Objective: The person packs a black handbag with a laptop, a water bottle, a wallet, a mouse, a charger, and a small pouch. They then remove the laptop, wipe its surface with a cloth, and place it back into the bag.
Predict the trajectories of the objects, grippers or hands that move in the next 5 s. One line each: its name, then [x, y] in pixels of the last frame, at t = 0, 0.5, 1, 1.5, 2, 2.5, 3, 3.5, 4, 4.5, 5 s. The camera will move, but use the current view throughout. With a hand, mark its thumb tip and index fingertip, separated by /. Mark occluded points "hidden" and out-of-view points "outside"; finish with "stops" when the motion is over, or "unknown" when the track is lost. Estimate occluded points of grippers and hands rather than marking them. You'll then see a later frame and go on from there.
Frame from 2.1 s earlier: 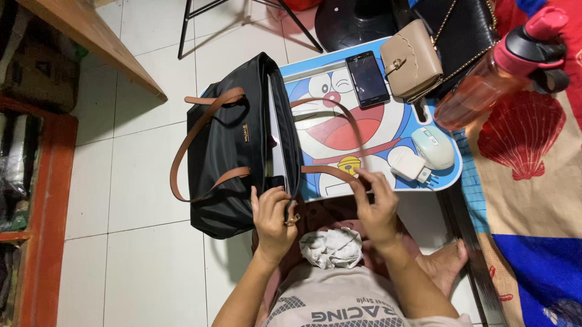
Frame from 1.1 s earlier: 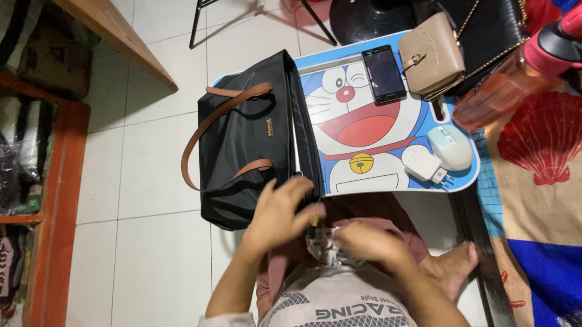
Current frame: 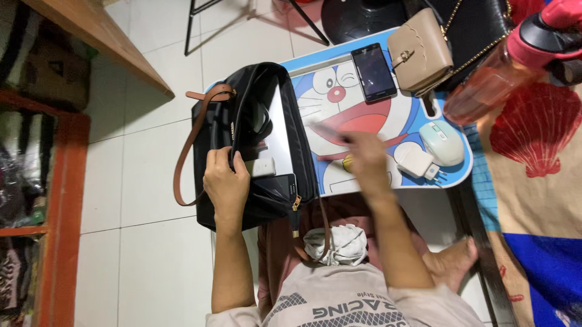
dark lip gloss with silver cap: [328, 133] [408, 123] [396, 125] stops
purple lip gloss with pink cap: [259, 146] [259, 146] [259, 146] [259, 146] [259, 146] [259, 146] [259, 146] [263, 148] [383, 119] [385, 129] [385, 129]
white rectangular power bank: [262, 167] [262, 167] [262, 167] [305, 169] [338, 147] [373, 124] [404, 112] [404, 112] [404, 112] [402, 108] [408, 112]
right hand: [352, 147]/[348, 138] [416, 137]/[423, 138] [308, 161]/[314, 142] [319, 147]/[317, 138] [325, 152]/[328, 138] [371, 138]/[385, 119] [332, 141]/[332, 118] [277, 150]/[275, 145] [395, 132]/[402, 129] [401, 117]/[417, 105] [367, 117]/[370, 111]

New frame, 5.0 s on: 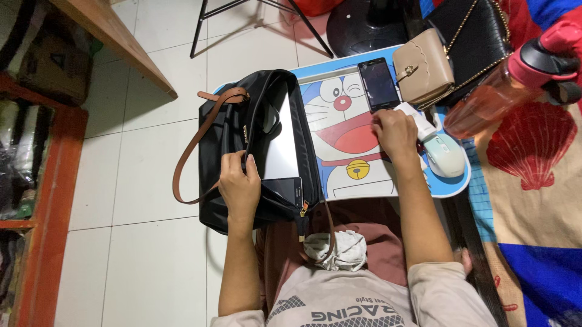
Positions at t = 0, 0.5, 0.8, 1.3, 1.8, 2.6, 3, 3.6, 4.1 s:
open black case with sunglasses: [269, 121] [269, 121] [267, 117] [298, 123] [367, 156] [363, 162] stops
black smartphone: [283, 190] [283, 190] [283, 190] [283, 190] [283, 190] [283, 190] [281, 191] [272, 178] [315, 129]
left hand: [249, 157]/[245, 154] [243, 155]/[243, 153] [243, 154]/[243, 153] [244, 153]/[243, 152] [256, 155]/[251, 153] [241, 153]/[242, 151] [239, 151]/[236, 147] [247, 156]/[244, 153] [249, 158]/[248, 157]
right hand: [372, 124]/[376, 118] [285, 131]/[291, 119] [270, 116]/[276, 108] [324, 133]/[326, 124] [393, 177]/[403, 165] [358, 167]/[363, 155] [262, 181]/[265, 174] [276, 190]/[261, 178] [320, 148]/[329, 123]

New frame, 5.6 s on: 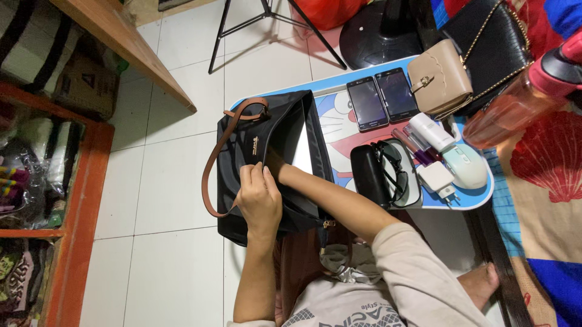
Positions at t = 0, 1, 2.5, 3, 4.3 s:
silver ASUS laptop: [303, 153] [303, 153] [303, 153] [303, 153] [310, 190]
round peach cosmetic jar: hidden hidden [339, 136] [345, 138] [365, 141]
left hand: [266, 168]/[263, 164] [271, 165]/[265, 161] [297, 175]/[289, 172] [295, 176]/[289, 173] [235, 177]/[215, 182]
right hand: [251, 173]/[251, 166] [261, 172]/[260, 176] [331, 148]/[342, 123] [341, 152]/[346, 124] [308, 170]/[314, 148]

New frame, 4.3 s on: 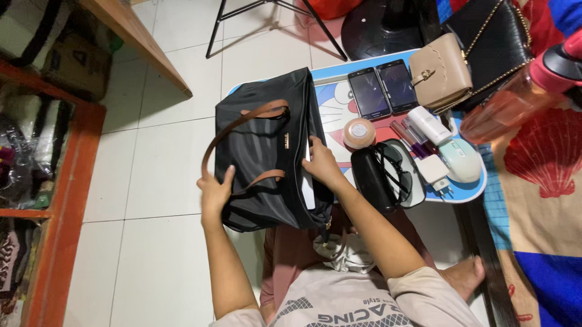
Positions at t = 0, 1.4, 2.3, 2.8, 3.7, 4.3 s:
black handbag with brown straps: [268, 153] [263, 157] [275, 144] [264, 169] [282, 158] [238, 146]
silver ASUS laptop: [307, 177] [357, 149] [466, 164] [474, 164] [440, 158] [298, 148]
left hand: [231, 164]/[210, 168] [224, 168]/[200, 161] [216, 130]/[210, 140] [179, 121]/[173, 138] [297, 170]/[276, 144] [224, 198]/[252, 171]
right hand: [304, 160]/[311, 138] [375, 172]/[386, 152] [489, 214]/[501, 193] [500, 213]/[516, 186] [472, 208]/[481, 191] [335, 167]/[341, 144]

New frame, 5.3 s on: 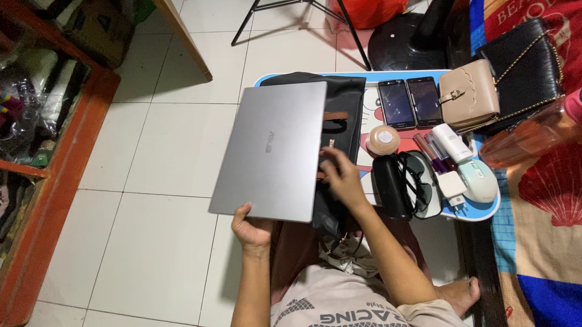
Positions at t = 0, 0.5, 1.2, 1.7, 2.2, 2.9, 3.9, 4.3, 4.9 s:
black handbag with brown straps: [329, 136] [319, 149] [331, 154] [337, 152] [340, 152] [331, 161] [335, 160] [336, 158] [275, 159]
silver ASUS laptop: [270, 150] [236, 148] [253, 146] [262, 146] [267, 142] [269, 165] [281, 155] [283, 153] [290, 149]
left hand: [248, 205]/[250, 192] [220, 219]/[220, 204] [228, 220]/[231, 205] [239, 212]/[240, 197] [242, 205]/[243, 194] [247, 225]/[248, 215] [262, 210]/[264, 197] [267, 206]/[267, 195] [276, 202]/[271, 190]
right hand: [322, 164]/[323, 148] [351, 162]/[359, 148] [431, 164]/[441, 159] [404, 196]/[406, 185] [381, 215]/[382, 210] [354, 110]/[358, 106] [341, 147]/[325, 131] [351, 152]/[342, 134] [385, 261]/[381, 243]

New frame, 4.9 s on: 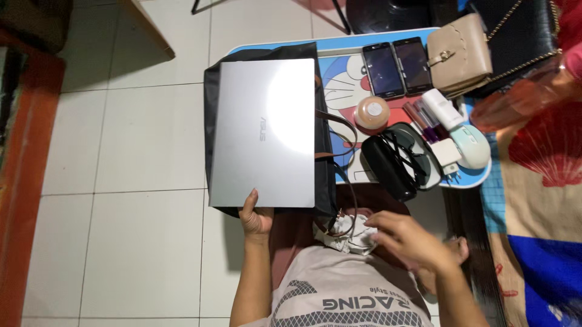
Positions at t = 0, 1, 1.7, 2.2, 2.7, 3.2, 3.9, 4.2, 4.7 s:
silver ASUS laptop: [265, 133] [264, 135] [265, 135] [264, 139] [265, 140] [265, 145] [274, 145] [268, 138] [265, 138]
crumpled white cloth: [346, 233] [410, 211] [278, 149] [304, 147] [255, 181] [255, 81] [221, 82] [208, 176] [265, 172]
left hand: [256, 191]/[249, 179] [247, 193]/[251, 178] [252, 194]/[252, 179] [251, 196]/[255, 182] [260, 202]/[258, 186] [266, 203]/[259, 189] [271, 200]/[267, 191] [230, 217]/[249, 180] [258, 200]/[255, 182]
right hand: [372, 238]/[366, 221] [427, 221]/[424, 203] [298, 166]/[291, 154] [295, 140]/[292, 119] [275, 182]/[260, 162] [263, 91]/[257, 71] [231, 98]/[221, 76] [221, 191]/[200, 171] [286, 186]/[267, 167]

